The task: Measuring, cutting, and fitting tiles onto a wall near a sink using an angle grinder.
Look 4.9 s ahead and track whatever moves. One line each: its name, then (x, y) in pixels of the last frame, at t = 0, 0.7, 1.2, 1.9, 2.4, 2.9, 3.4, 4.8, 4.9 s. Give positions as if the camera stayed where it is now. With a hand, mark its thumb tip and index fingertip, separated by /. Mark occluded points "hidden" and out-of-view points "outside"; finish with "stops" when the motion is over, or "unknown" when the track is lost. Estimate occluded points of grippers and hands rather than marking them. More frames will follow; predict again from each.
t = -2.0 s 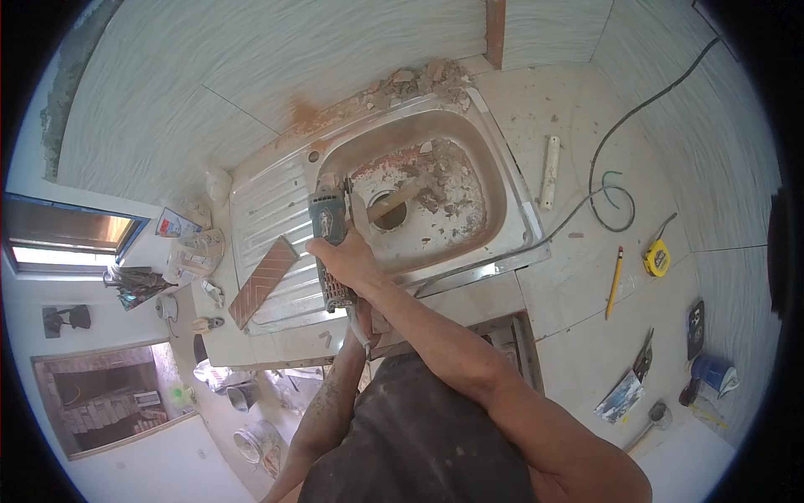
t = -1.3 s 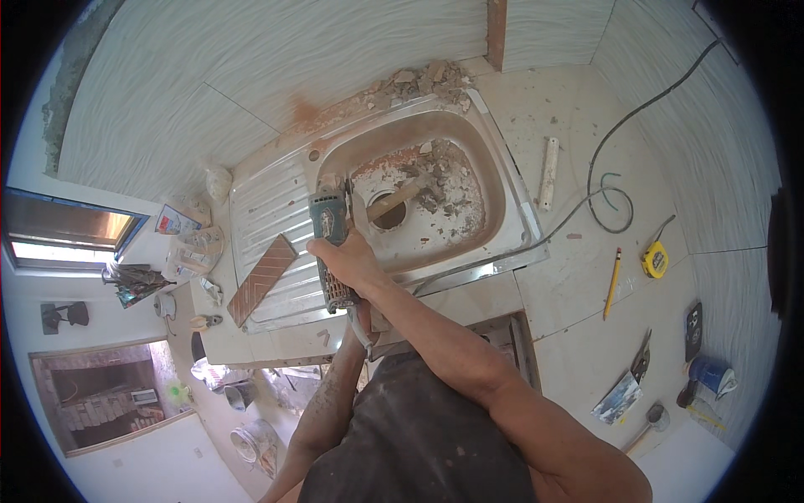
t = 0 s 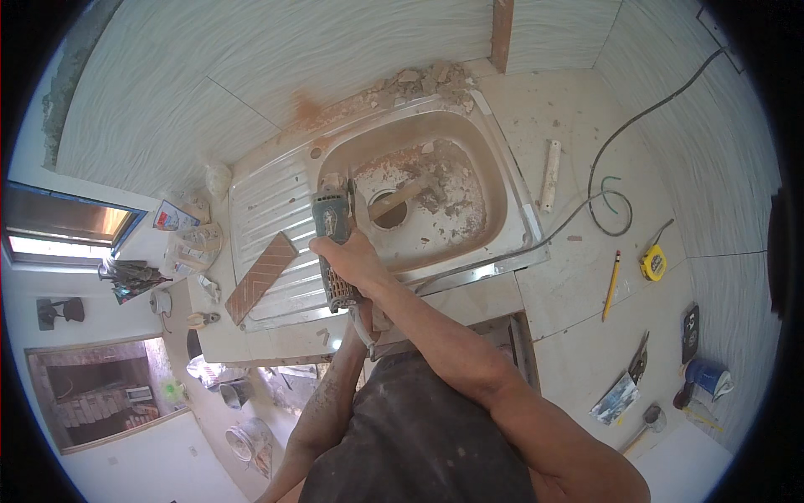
teal corded angle grinder: (335, 239) (334, 240) (335, 241) (337, 244) (335, 244) (335, 246) (337, 247) (328, 188) (335, 176)
left hand: (377, 289)/(379, 276) (378, 295)/(381, 279) (379, 293)/(379, 278) (378, 294)/(382, 279) (370, 287)/(379, 278) (373, 290)/(383, 279) (377, 290)/(384, 278) (361, 283)/(344, 252) (352, 285)/(323, 242)
right hand: (316, 241)/(331, 228) (315, 242)/(328, 231) (316, 242)/(330, 229) (318, 246)/(327, 246) (317, 248)/(326, 248) (317, 250)/(329, 250) (321, 250)/(332, 251) (302, 203)/(316, 202) (304, 184)/(318, 185)

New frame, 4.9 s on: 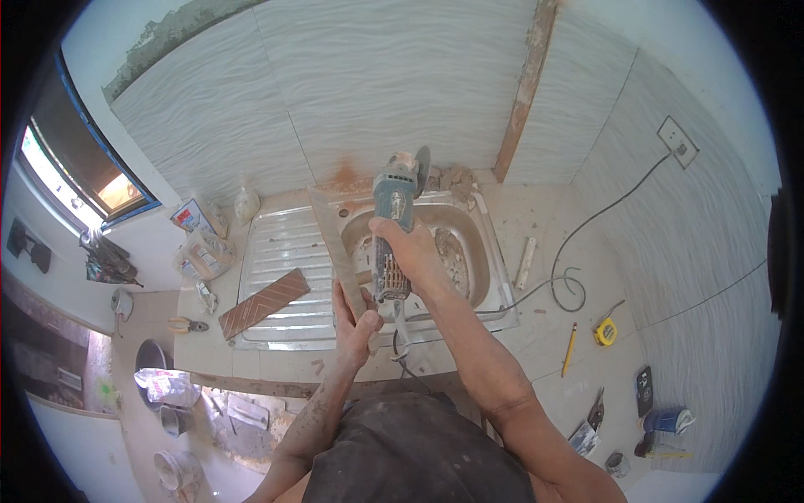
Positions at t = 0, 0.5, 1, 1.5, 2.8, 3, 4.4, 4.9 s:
teal corded angle grinder: (394, 223) (423, 234) (556, 303) (547, 357) (555, 316) (554, 315) (557, 329) (557, 329)
long gray wavy-patterned tile strip: (339, 260) (367, 241) (313, 286) (316, 283) (328, 269) (328, 268) (480, 253) (531, 80)
left hand: (374, 312)/(347, 279) (401, 319)/(366, 267) (338, 331)/(310, 290) (340, 326)/(312, 286) (351, 316)/(321, 276) (354, 317)/(320, 276) (448, 270)/(461, 252) (478, 80)/(462, 57)
right hand: (376, 221)/(376, 227) (406, 239)/(414, 242) (530, 338)/(564, 314) (534, 384)/(560, 367) (546, 344)/(567, 331) (545, 344)/(566, 330) (537, 290)/(561, 246) (537, 94)/(539, 92)

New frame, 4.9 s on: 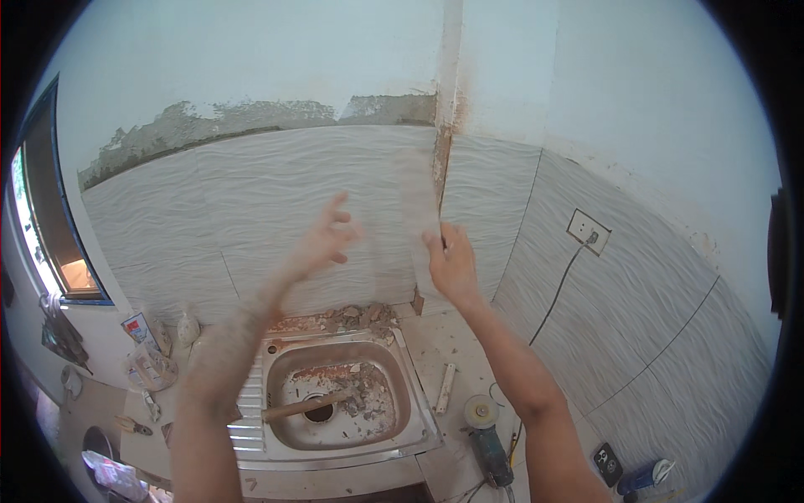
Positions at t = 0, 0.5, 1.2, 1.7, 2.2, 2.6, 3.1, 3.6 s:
long gray wavy-patterned tile strip: (420, 224) (434, 177) (420, 261) (421, 272) stops
left hand: (365, 236)/(358, 210) (436, 227)/(419, 189) (427, 298)/(407, 267) (423, 312)/(411, 278) (418, 311)/(411, 283) stops
right hand: (425, 237)/(429, 233) (437, 182)/(441, 183) (422, 264)/(429, 266) (422, 279)/(428, 286) (425, 268)/(430, 262) (440, 252)/(431, 243) stops

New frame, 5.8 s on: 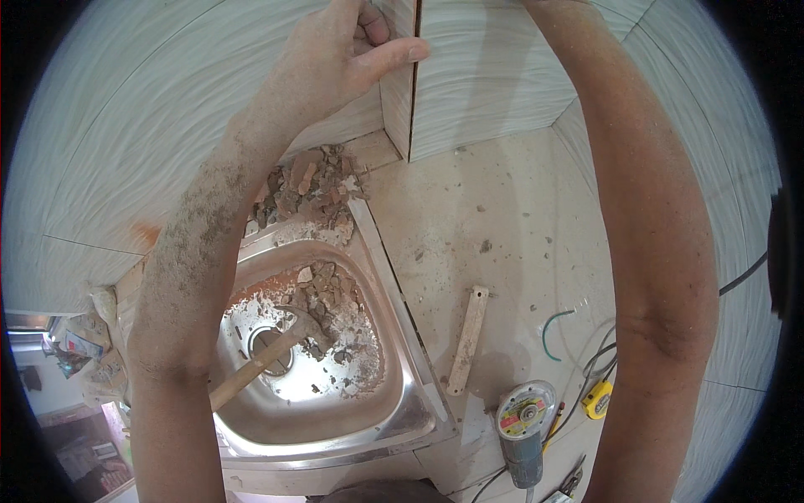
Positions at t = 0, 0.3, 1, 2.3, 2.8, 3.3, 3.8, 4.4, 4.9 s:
long gray wavy-patterned tile strip: (398, 69) (412, 64) (371, 57) (372, 61) (371, 65) (369, 61) (407, 58) (415, 47) (439, 42)
left hand: (426, 45)/outside (429, 43)/outside (390, 57)/outside (391, 54)/outside (390, 51)/outside (386, 53)/outside (426, 52)/outside (430, 112)/(387, 35) (429, 140)/(395, 83)

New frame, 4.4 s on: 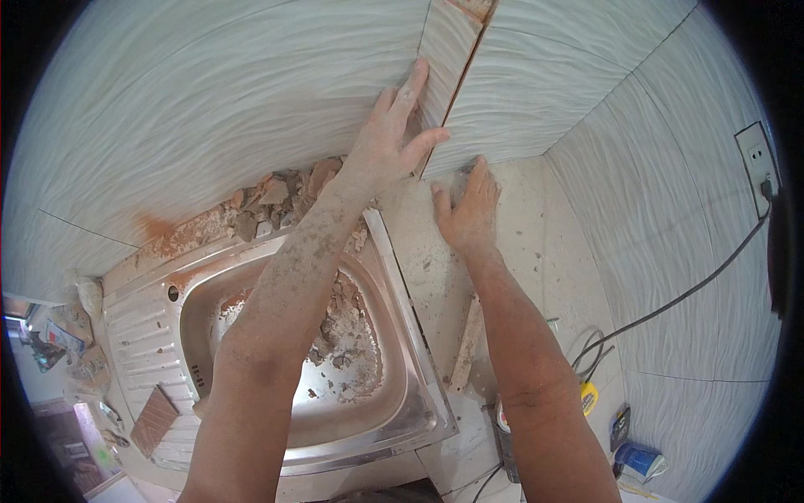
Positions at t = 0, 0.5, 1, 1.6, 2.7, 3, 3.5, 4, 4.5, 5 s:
long gray wavy-patterned tile strip: (442, 78) (460, 76) (468, 79) (474, 78) (458, 86) (456, 83) (460, 78) (454, 86) (436, 84) (441, 88)
left hand: (447, 138)/(419, 64) (439, 162)/(416, 107) (445, 164)/(417, 109) (449, 163)/(421, 108) (441, 175)/(420, 115) (441, 171)/(417, 110) (446, 166)/(420, 111) (433, 165)/(406, 111) (431, 167)/(405, 115) (437, 169)/(408, 130)
right hand: (440, 189)/(485, 159) (447, 188)/(489, 159) (453, 185)/(495, 158) (493, 134)/(525, 110) (501, 70)/(488, 21) (513, 53)/(494, 20) (519, 42)/(497, 20) (511, 57)/outside (464, 58)/(505, 6) (469, 72)/(481, 23)

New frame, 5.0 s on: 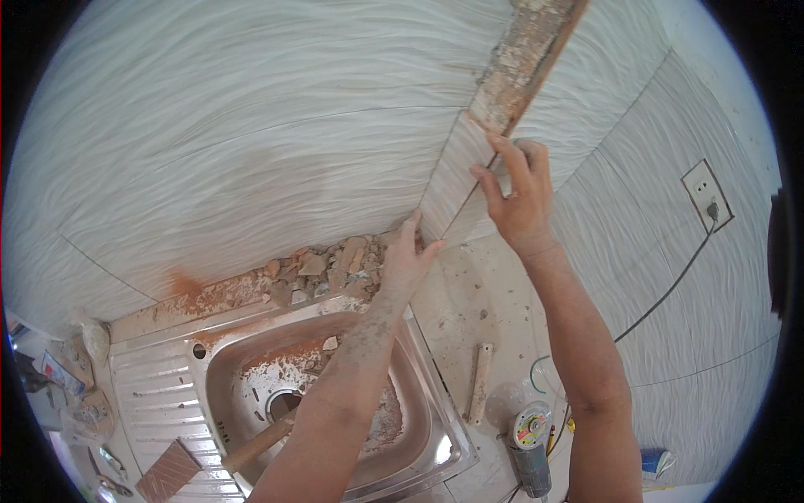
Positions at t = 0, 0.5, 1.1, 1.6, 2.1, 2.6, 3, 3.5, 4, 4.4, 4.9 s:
long gray wavy-patterned tile strip: (451, 179) (463, 184) (465, 184) (462, 183) (460, 180) (461, 180) (458, 180) (464, 178) (458, 182) (443, 188) (440, 199)
left hand: (441, 244)/(415, 210) (439, 256)/(417, 232) (429, 252)/(421, 236) (442, 252)/(422, 245) (438, 252)/(416, 238) (437, 249)/(415, 232) (435, 248)/(414, 227) (437, 249)/(416, 227) (435, 248)/(417, 230) (432, 242)/(412, 236) (430, 239)/(411, 233)
right hand: (481, 172)/(495, 135) (493, 170)/(507, 135) (496, 167)/(509, 131) (495, 168)/(509, 132) (490, 165)/(501, 130) (496, 158)/(496, 125) (494, 156)/(495, 126) (499, 156)/(503, 125) (493, 151)/(503, 118) (484, 148)/(496, 120) (485, 147)/(492, 113)

